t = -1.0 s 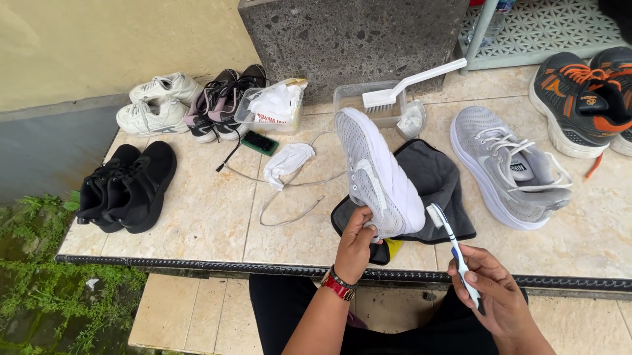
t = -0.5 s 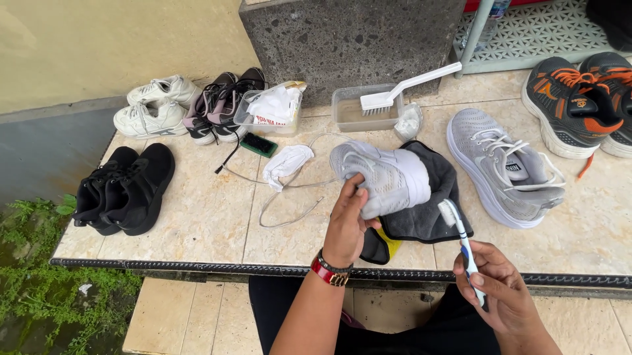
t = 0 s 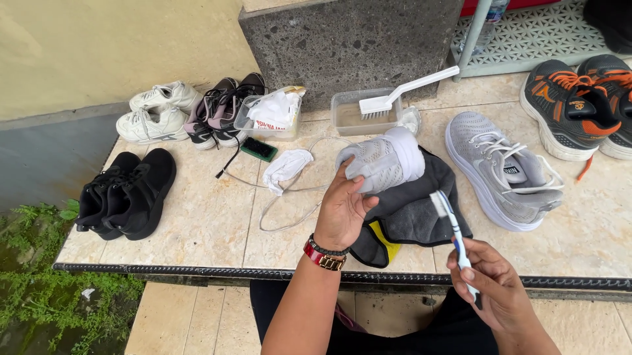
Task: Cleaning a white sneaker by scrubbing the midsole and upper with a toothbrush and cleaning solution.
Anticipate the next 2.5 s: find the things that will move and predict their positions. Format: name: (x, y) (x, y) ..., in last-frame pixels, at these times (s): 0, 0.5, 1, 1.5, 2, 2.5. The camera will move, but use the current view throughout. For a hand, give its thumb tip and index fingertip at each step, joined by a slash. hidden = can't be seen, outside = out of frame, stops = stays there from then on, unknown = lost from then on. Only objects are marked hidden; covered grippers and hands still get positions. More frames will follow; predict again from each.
light grey knit sneaker with white sole: (381, 164) (386, 170) (387, 176) stops
white and blue toothbrush: (457, 244) (441, 235) (439, 232) (431, 232) (441, 226) (442, 233)
left hand: (361, 180)/(357, 156) (383, 193)/(379, 174) (387, 206)/(384, 181) (382, 210)/(375, 186) (384, 210)/(381, 188) (384, 210)/(389, 185)
right hand: (463, 274)/(456, 240) (450, 261)/(447, 230) (451, 264)/(449, 232) (448, 266)/(443, 234) (456, 259)/(451, 227) (459, 270)/(452, 236)

